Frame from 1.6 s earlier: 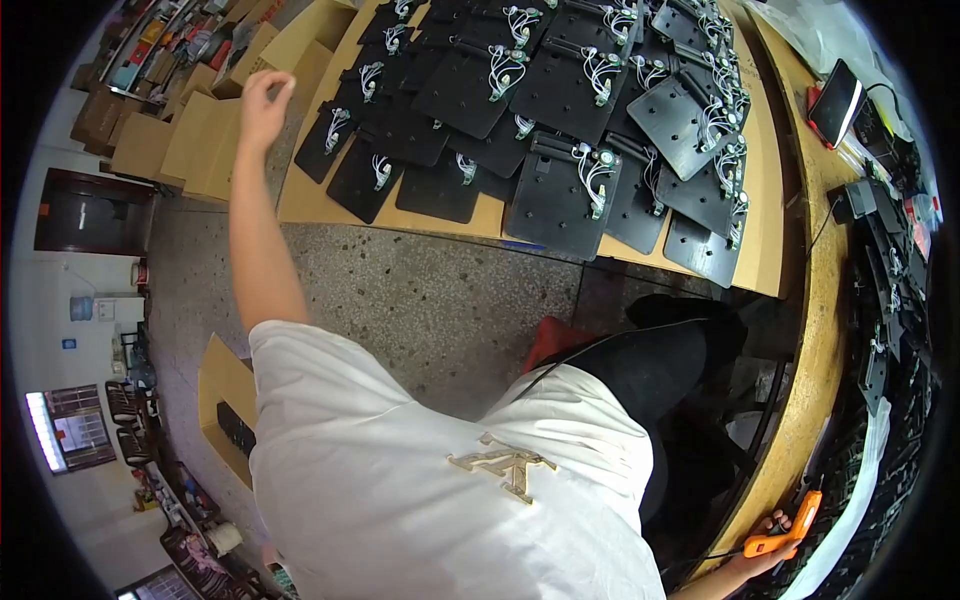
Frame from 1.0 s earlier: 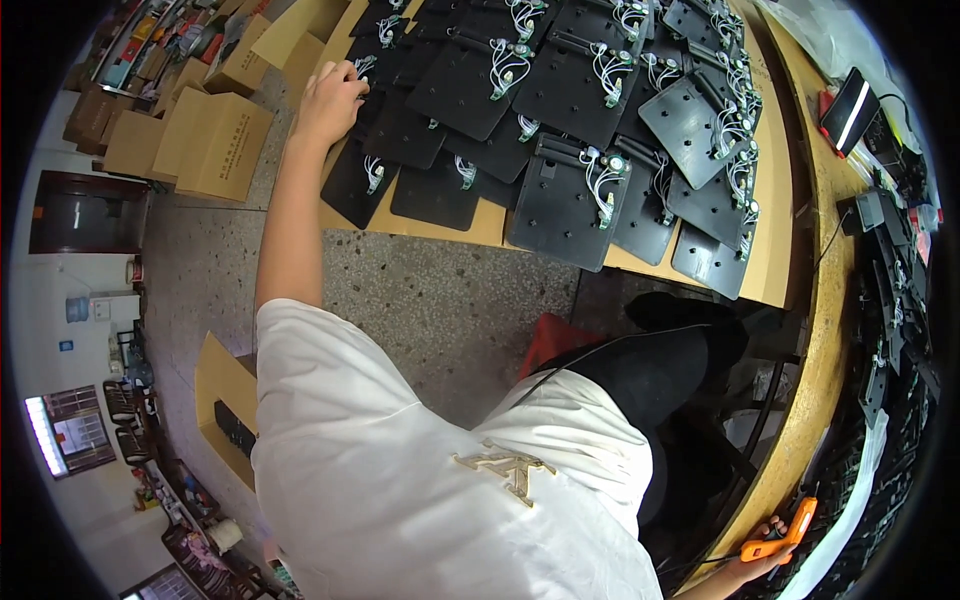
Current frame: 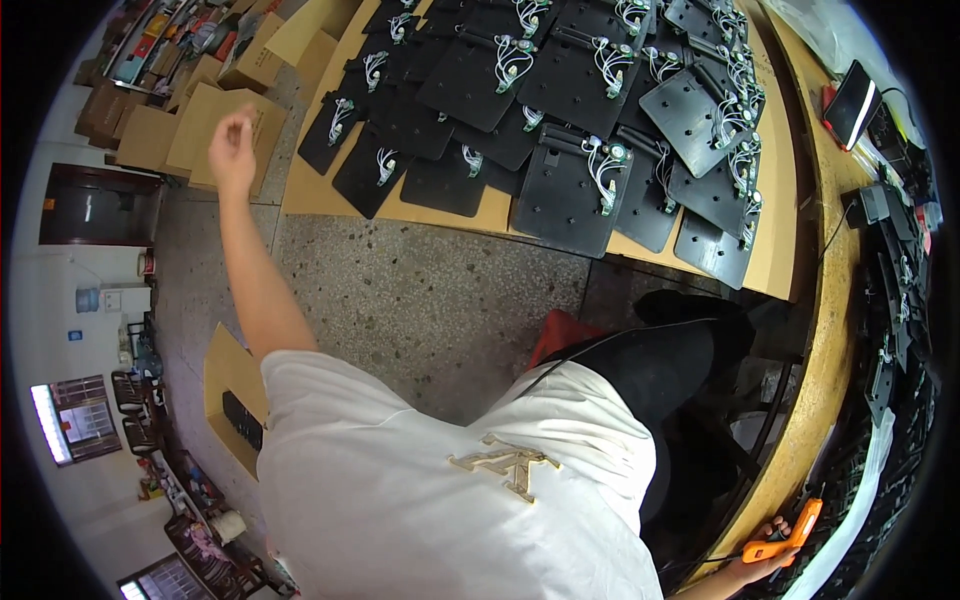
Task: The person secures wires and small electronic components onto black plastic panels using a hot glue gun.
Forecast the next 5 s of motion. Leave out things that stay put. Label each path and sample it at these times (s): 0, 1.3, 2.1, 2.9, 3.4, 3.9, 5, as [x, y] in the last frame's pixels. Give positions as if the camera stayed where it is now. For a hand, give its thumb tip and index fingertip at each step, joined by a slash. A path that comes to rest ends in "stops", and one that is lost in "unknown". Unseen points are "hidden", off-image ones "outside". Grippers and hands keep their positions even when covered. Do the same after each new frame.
orange hot glue gun: [802, 528] [787, 521] [785, 521] [775, 539] [758, 539] stops
black plastic panel with white wires: hidden hidden hidden [817, 474] [803, 436] [797, 430] [792, 420]
right hand: [796, 545]/[790, 526] [777, 531]/[777, 508] [774, 531]/[772, 510] [756, 554]/[764, 535] [750, 560]/[748, 546] [747, 558]/[746, 547] [755, 561]/[747, 551]

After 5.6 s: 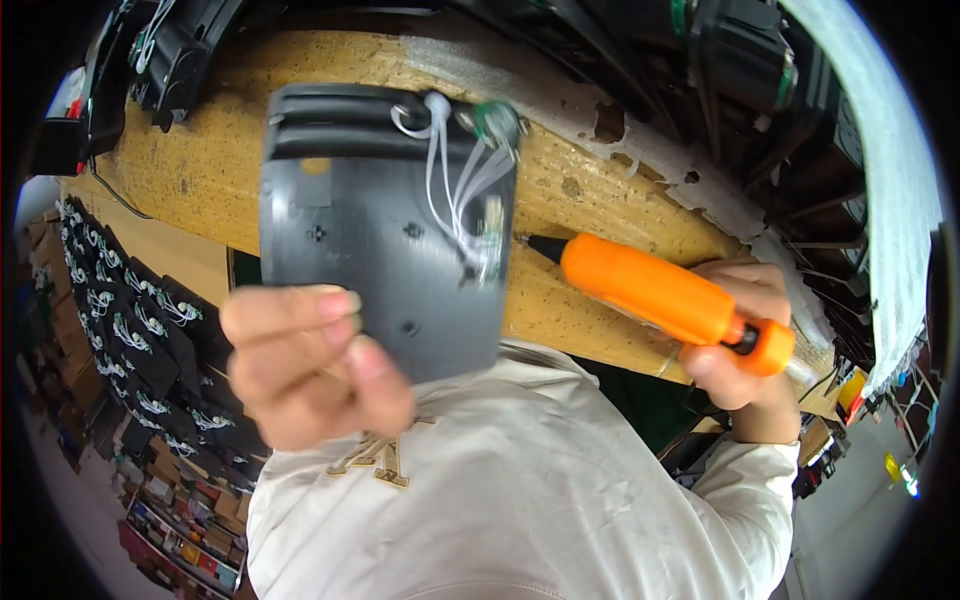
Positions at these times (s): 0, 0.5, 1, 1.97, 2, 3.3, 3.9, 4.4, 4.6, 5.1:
orange hot glue gun: [666, 295] [692, 301] [683, 302] [687, 283] [682, 289] [708, 279] [651, 342] [627, 369] [631, 367] [785, 288]
black plastic panel with white wires: [390, 232] [425, 280] [423, 274] [420, 272] [418, 274] [447, 336] [472, 355] [479, 346] [476, 361] [463, 338]
left hand: [379, 349]/[358, 376] [351, 335]/[321, 355] [346, 340]/[315, 355] [342, 344]/[314, 358] [342, 346]/[314, 360] [322, 385]/[308, 406] [398, 413]/[345, 448] [412, 437]/[377, 470] [418, 427]/[378, 463] [434, 378]/[408, 412]
right hand: [663, 374]/[686, 326] [717, 406]/[692, 322] [698, 404]/[691, 327] [721, 366]/[698, 315] [708, 378]/[697, 319] [766, 368]/[691, 282] [623, 419]/[684, 358] [618, 422]/[682, 371] [620, 427]/[676, 380] [792, 340]/[780, 296]

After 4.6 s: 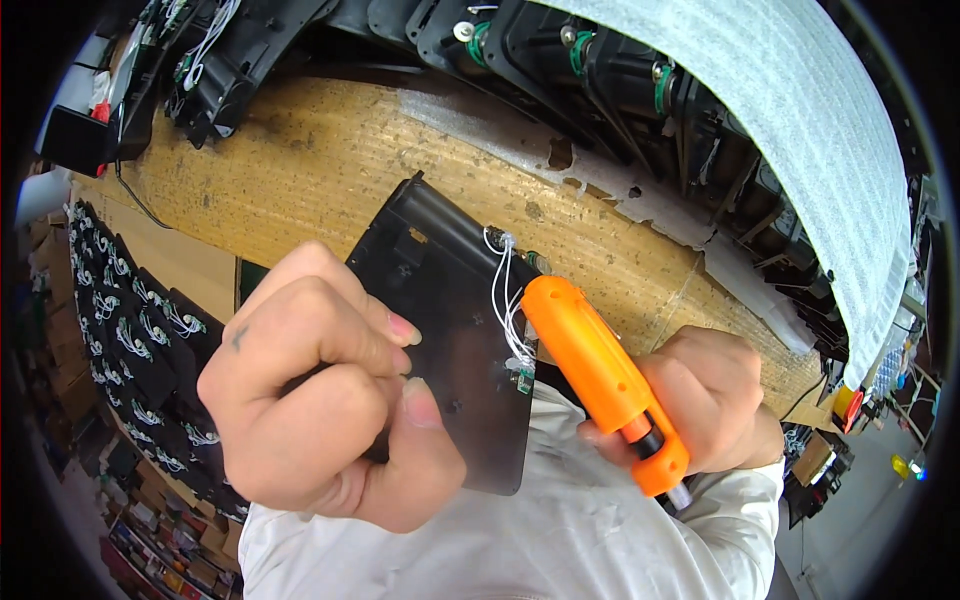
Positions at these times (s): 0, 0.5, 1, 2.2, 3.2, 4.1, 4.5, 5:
orange hot glue gun: [597, 367] [738, 283] [716, 192] [623, 229] [633, 210] [622, 343] [611, 343] [622, 323]
black plastic panel with white wires: [447, 333] [438, 321] [189, 345] hidden hidden hidden hidden hidden
black plastic panel with white wires: hidden hidden hidden hidden hidden [445, 347] [429, 315] [412, 293]
left hand: [399, 389]/[363, 417] [417, 367]/[394, 396] [168, 367]/[149, 350] unknown
right hand: [592, 424]/[641, 377] [752, 329]/[738, 293] [739, 223]/[705, 189] [617, 278]/[610, 266] [623, 254]/[615, 246] [647, 439]/[639, 362] [618, 440]/[630, 363] [656, 439]/[638, 344]

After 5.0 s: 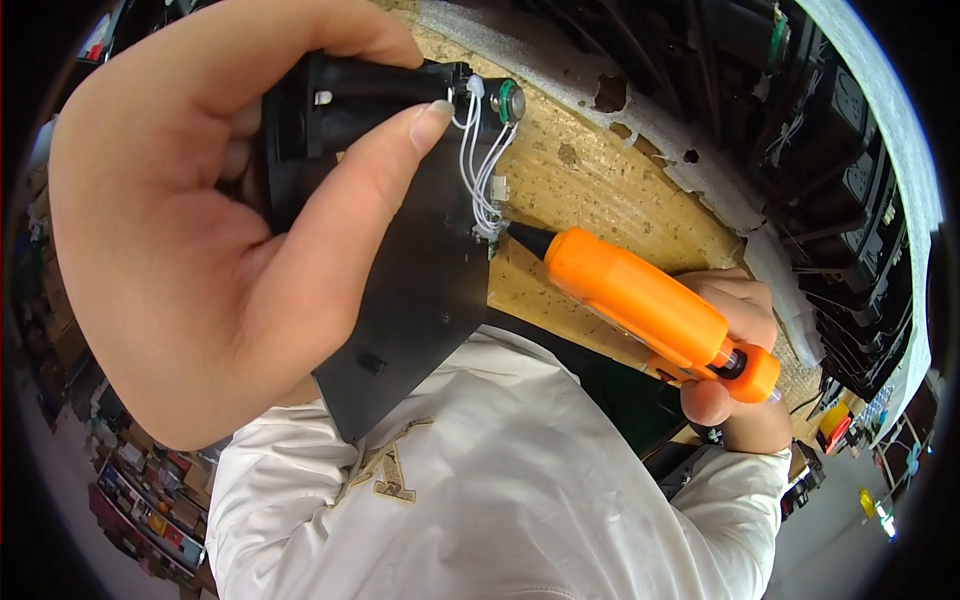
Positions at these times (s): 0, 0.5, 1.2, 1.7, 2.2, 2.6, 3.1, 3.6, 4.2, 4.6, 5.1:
orange hot glue gun: [648, 304] [639, 321] [707, 277] [681, 279] [676, 282] [651, 295] [647, 283] [642, 294] [749, 217] [749, 191] [745, 194]
black plastic panel with white wires: [402, 240] [369, 243] [385, 262] [403, 268] [400, 263] [400, 256] [405, 246] [423, 267] [125, 296] [88, 280] hidden
left hand: [401, 127]/[398, 40] [352, 166]/[340, 68] [355, 230]/[367, 142] [382, 235]/[404, 156] [387, 235]/[398, 157] [384, 244]/[384, 154] [390, 212]/[389, 138] [401, 215]/[400, 147] [104, 297]/[80, 252] [75, 309]/[65, 302] outside
right hand: [668, 447]/[660, 330] [655, 465]/[660, 346] [734, 361]/[692, 304] [717, 429]/[669, 312] [730, 444]/[669, 316] [724, 455]/[664, 312] [692, 454]/[667, 315] [661, 453]/[663, 324] [801, 276]/[719, 238] [791, 235]/[732, 207] [783, 240]/[728, 185]

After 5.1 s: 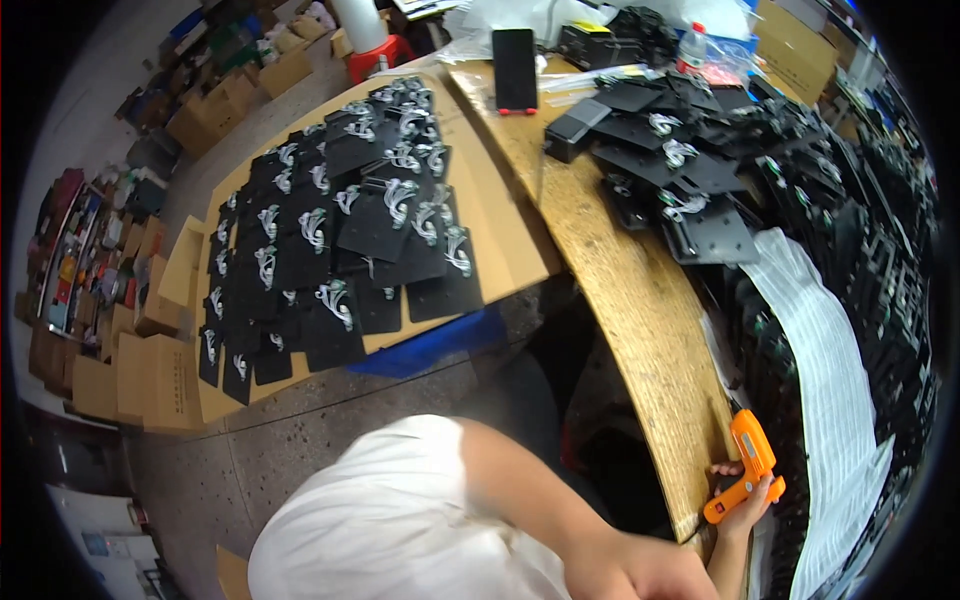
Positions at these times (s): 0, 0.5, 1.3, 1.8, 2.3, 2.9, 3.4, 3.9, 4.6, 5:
orange hot glue gun: [754, 454] [737, 443] [736, 433] [747, 445] [744, 476] [747, 447] [707, 473] [694, 481] [697, 485] [688, 486]
black plastic panel with white wires: hidden hidden [890, 429] [886, 434] [845, 518] [791, 404] [680, 381] [669, 379] [677, 368] [672, 360]
left hand: outside outside [890, 429]/[914, 428] [869, 413]/[879, 408] [839, 481]/[864, 479] [758, 416]/[795, 366] [670, 403]/[679, 388] [651, 399]/[673, 386] [668, 399]/[670, 366] [656, 393]/[659, 353]
right hand: [766, 475]/[746, 453] [737, 457]/[724, 438] [733, 445]/[712, 445] [746, 453]/[720, 455] [741, 458]/[728, 450] [736, 463]/[729, 452] [690, 509]/[703, 485] [680, 498]/[697, 487] [684, 504]/[696, 491] [678, 504]/[692, 495]

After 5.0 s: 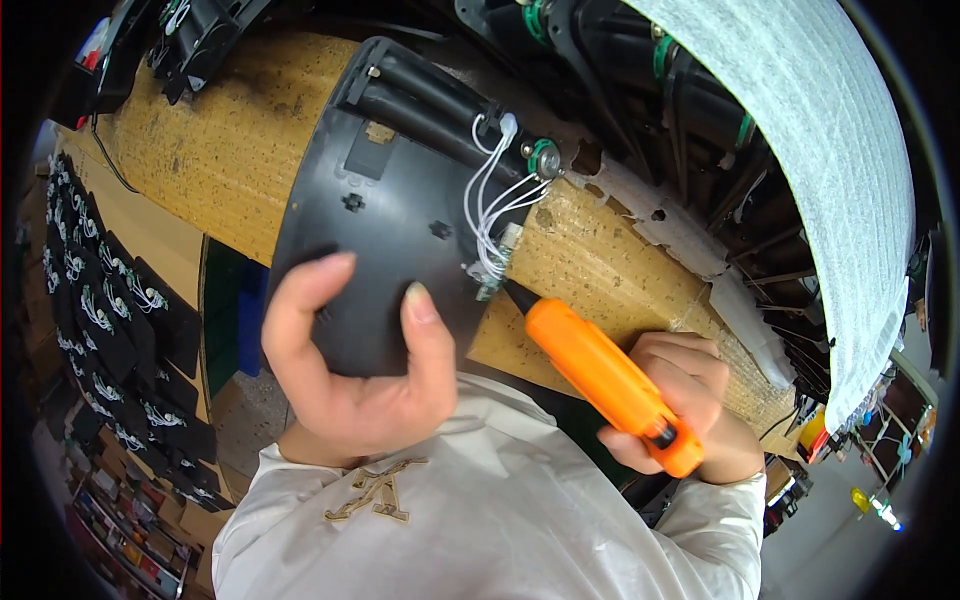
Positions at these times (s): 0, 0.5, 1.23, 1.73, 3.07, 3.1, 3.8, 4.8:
orange hot glue gun: [605, 376] [678, 325] [679, 331] [672, 330] [652, 339] [651, 340] [733, 301] [647, 252]
black plastic panel with white wires: [405, 210] [439, 237] [436, 240] [429, 243] [441, 276] [440, 277] [269, 311] hidden
left hand: [419, 294]/[336, 257] [436, 321]/[381, 307] [429, 329]/[374, 319] [419, 330]/[356, 315] [419, 340]/[368, 275] [419, 342]/[369, 276] [280, 329]/[217, 286] [57, 330]/[42, 298]
right hand: [593, 431]/[620, 385] [686, 422]/[656, 355] [675, 442]/[659, 363] [663, 430]/[653, 357] [610, 409]/[642, 368] [611, 409]/[643, 368] [734, 357]/[708, 299] [633, 297]/[621, 288]

